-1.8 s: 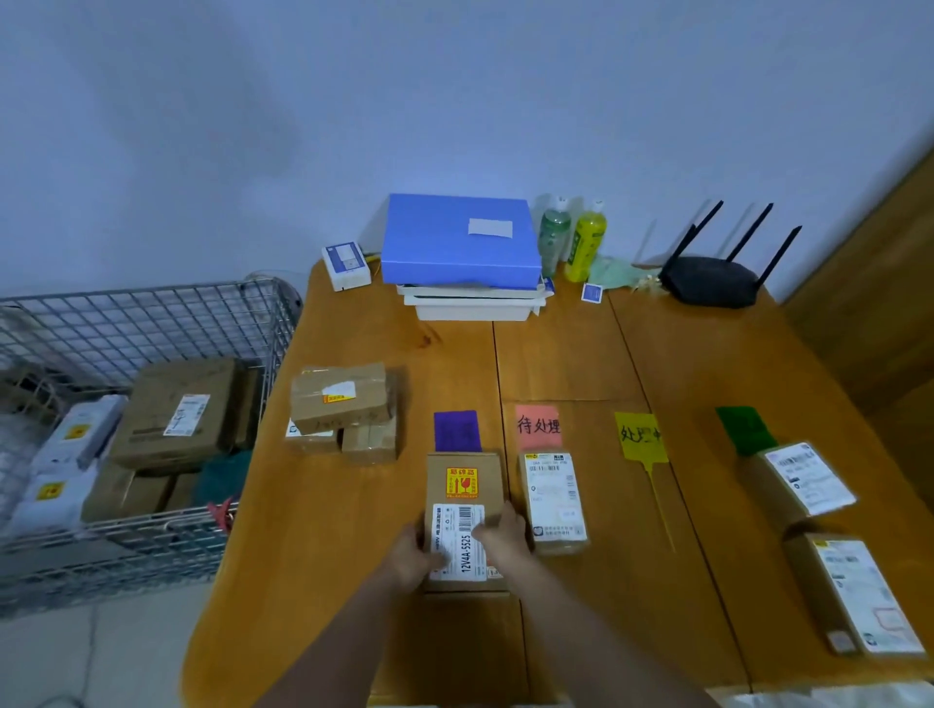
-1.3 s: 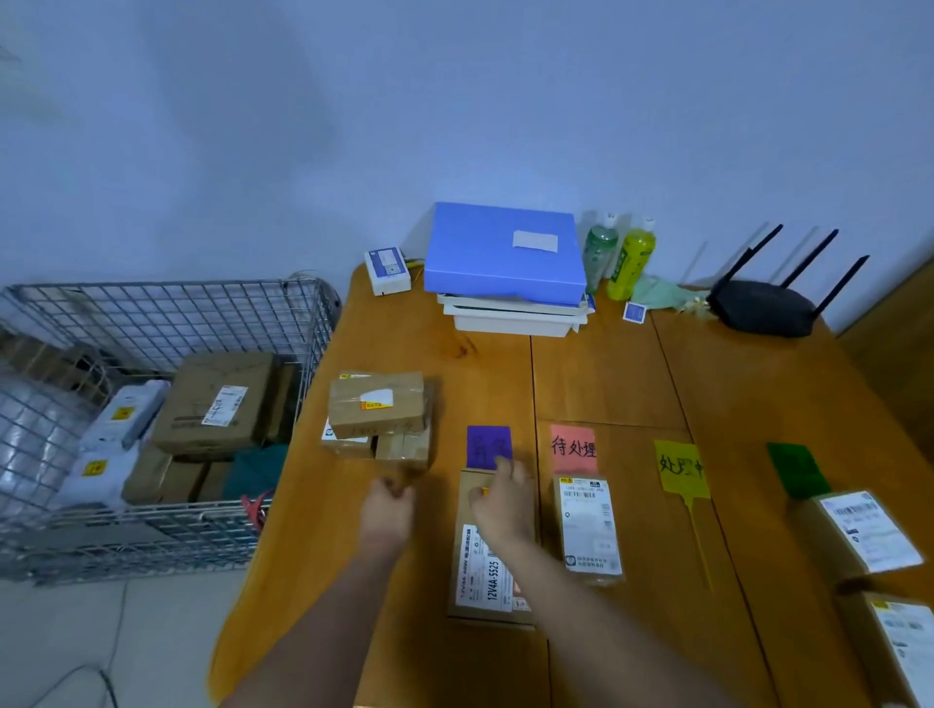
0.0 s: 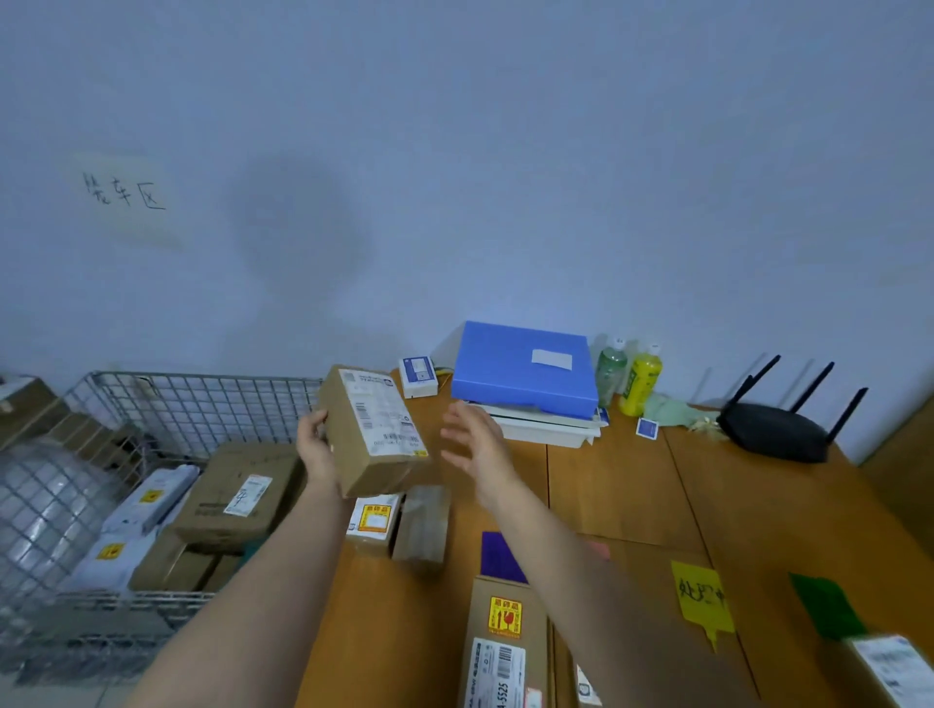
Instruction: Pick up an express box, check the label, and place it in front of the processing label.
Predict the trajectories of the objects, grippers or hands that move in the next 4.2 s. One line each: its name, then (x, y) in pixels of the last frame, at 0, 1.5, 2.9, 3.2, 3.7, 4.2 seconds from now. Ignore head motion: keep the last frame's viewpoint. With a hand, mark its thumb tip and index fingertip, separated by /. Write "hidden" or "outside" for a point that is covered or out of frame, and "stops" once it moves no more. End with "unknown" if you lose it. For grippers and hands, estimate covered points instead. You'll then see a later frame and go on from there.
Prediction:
cardboard box with white shipping label: (374, 429) (541, 300) (566, 443) (635, 536) outside outside
left hand: (331, 411)/(340, 413) (518, 362)/(503, 332) (538, 436)/(525, 436) (603, 527)/(585, 522) outside outside
right hand: (454, 404)/(444, 407) (578, 307)/(578, 251) (588, 424)/(581, 407) (644, 517)/(632, 499) outside outside

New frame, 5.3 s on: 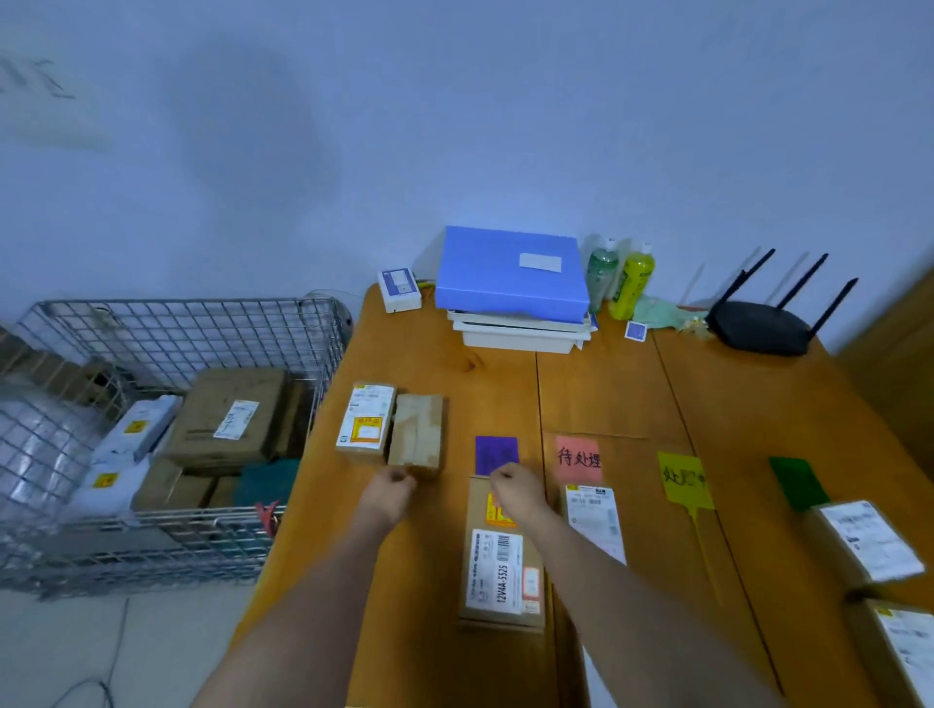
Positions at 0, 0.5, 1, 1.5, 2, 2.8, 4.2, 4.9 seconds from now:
small taped cardboard box with white label: (417, 434) (405, 431) (412, 386) (453, 285) (599, 53) (614, 270) (705, 524) (717, 540)
left hand: (413, 480)/(411, 481) (411, 439)/(381, 444) (414, 391)/(422, 402) (426, 296)/(465, 300) (582, 35)/(583, 7) (603, 246)/(586, 259) (705, 533)/(689, 519) (711, 538)/(686, 519)
right hand: (495, 481)/(491, 488) (414, 434)/(423, 441) (460, 380)/(449, 377) (475, 275)/(463, 264) (660, 29)/outside (647, 253)/(635, 241) (727, 523)/(714, 517) (742, 519)/(741, 524)

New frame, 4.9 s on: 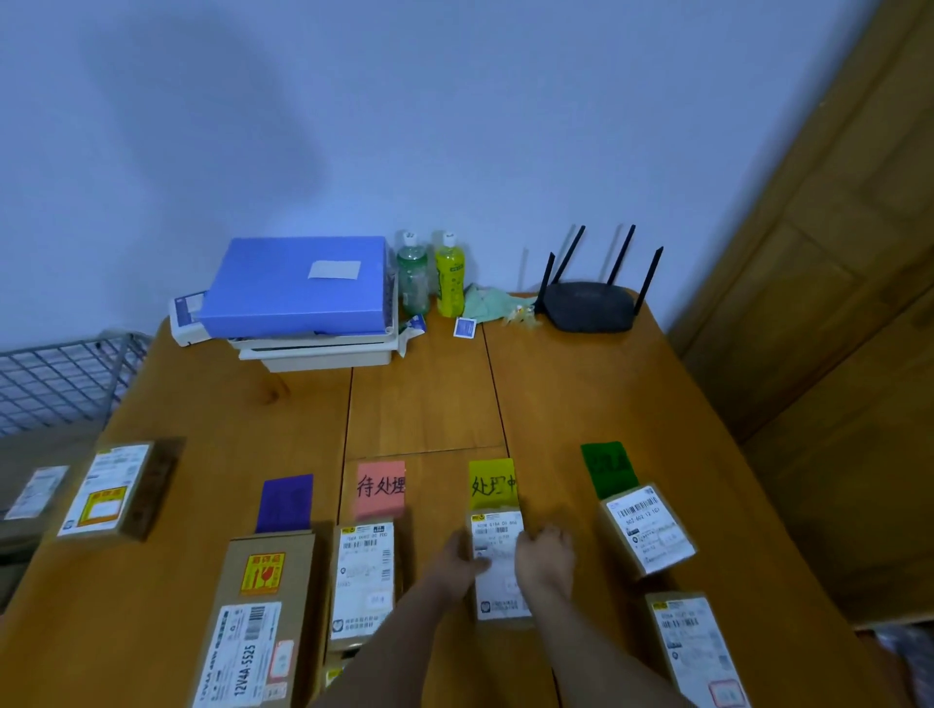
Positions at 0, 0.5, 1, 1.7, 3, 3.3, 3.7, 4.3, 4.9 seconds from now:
small box with yellow fragile sticker: (112, 491) (112, 491) (113, 489) (149, 377) (448, 301) (502, 499) (501, 612) outside (518, 699)
left hand: (488, 567)/(476, 544) (210, 495)/(189, 487) (81, 508)/(54, 515) (106, 421)/(99, 398) (415, 358)/(400, 320) (493, 549)/(477, 523) (488, 671)/(474, 649) outside outside
right hand: (526, 536)/(535, 537) (294, 456)/(303, 460) (93, 513)/(114, 503) (126, 418)/(165, 381) (460, 368)/(486, 330) (527, 557)/(540, 528) (522, 686)/(539, 646) outside outside

